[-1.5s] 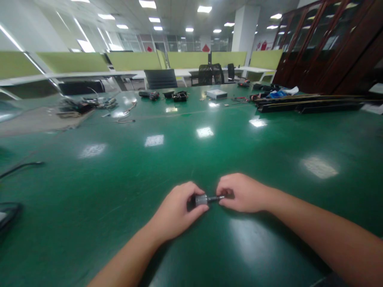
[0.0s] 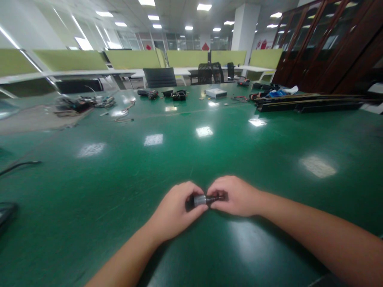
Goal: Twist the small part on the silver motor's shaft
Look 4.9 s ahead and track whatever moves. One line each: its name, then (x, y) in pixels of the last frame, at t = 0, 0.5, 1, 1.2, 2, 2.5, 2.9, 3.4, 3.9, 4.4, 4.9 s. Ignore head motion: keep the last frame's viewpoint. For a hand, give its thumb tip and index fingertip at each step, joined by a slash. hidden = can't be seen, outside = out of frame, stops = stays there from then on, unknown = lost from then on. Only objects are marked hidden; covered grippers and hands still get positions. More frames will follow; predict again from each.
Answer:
small dark shaft nut: (209, 199) (209, 200) (210, 200) (211, 200) (227, 196) (209, 201) (210, 201) (210, 200) (210, 200) (212, 200) (227, 195)
right hand: (214, 206)/(209, 200) (213, 205)/(207, 202) (215, 205)/(211, 203) (215, 204)/(212, 202) (231, 199)/(230, 197) (213, 207)/(209, 202) (216, 206)/(210, 202) (215, 206)/(210, 202) (215, 205)/(212, 202) (217, 206)/(214, 203) (230, 201)/(227, 198)

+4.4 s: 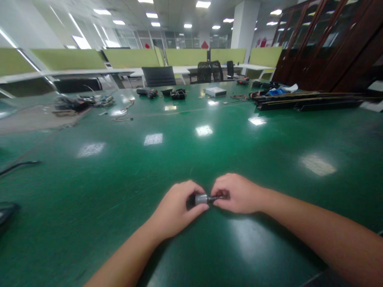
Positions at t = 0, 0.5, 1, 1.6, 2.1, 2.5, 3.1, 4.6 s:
small dark shaft nut: (212, 199) (227, 193) (212, 196) (210, 197) (211, 198) (213, 198) (217, 197) (210, 197)
right hand: (217, 204)/(215, 201) (231, 199)/(228, 196) (215, 203)/(212, 198) (215, 201)/(209, 200) (216, 202)/(212, 201) (219, 201)/(214, 201) (220, 202)/(219, 200) (216, 201)/(210, 197)

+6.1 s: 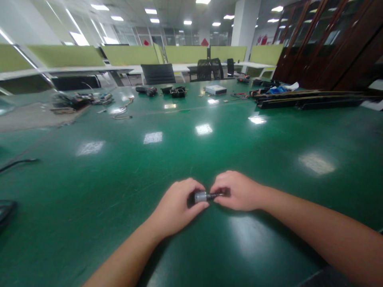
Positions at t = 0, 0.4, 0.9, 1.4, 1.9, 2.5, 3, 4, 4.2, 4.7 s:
small dark shaft nut: (212, 196) (213, 196) (224, 194) (221, 194) (211, 196) (210, 196) (211, 196) (224, 193) (223, 193) (211, 195)
right hand: (217, 200)/(213, 198) (216, 201)/(214, 198) (228, 199)/(225, 197) (225, 198)/(222, 196) (215, 200)/(210, 197) (214, 200)/(210, 198) (215, 201)/(212, 198) (229, 197)/(225, 195) (227, 198)/(223, 195) (216, 200)/(210, 197)

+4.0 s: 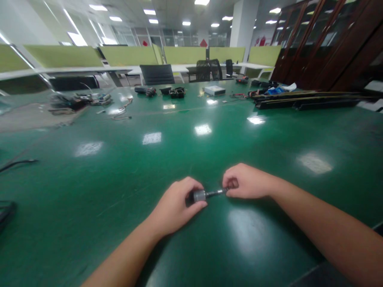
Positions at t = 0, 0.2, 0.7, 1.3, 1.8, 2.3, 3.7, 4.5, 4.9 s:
small dark shaft nut: (225, 191) (224, 190) (212, 193) (212, 192) (212, 193) (215, 193) (222, 192) (213, 194) (213, 193)
right hand: (230, 194)/(226, 192) (228, 195)/(224, 193) (217, 198)/(211, 195) (216, 198)/(211, 195) (217, 197)/(213, 195) (218, 198)/(216, 196) (225, 198)/(222, 195) (218, 198)/(214, 195) (218, 198)/(213, 195)

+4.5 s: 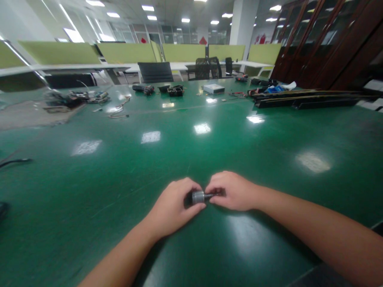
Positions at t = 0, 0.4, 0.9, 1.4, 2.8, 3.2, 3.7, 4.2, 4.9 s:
small dark shaft nut: (207, 196) (207, 196) (207, 195) (208, 196) (218, 194) (206, 196) stops
right hand: (212, 200)/(208, 198) (212, 201)/(207, 198) (209, 200)/(207, 198) (212, 200)/(210, 199) (221, 199)/(218, 196) (208, 201)/(206, 198) (210, 201)/(207, 198) stops

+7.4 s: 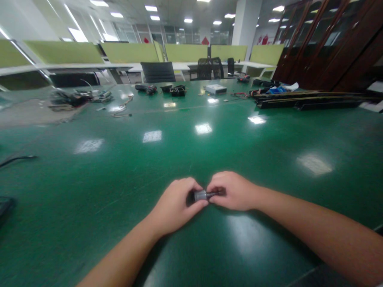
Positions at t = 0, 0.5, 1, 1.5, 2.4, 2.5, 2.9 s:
small dark shaft nut: (209, 195) (210, 196) (209, 195) (212, 194) (225, 192) (221, 193) (210, 194)
right hand: (212, 200)/(209, 197) (214, 201)/(212, 199) (214, 202)/(210, 197) (216, 200)/(214, 197) (228, 197)/(226, 196) (225, 199)/(222, 197) (215, 199)/(212, 195)

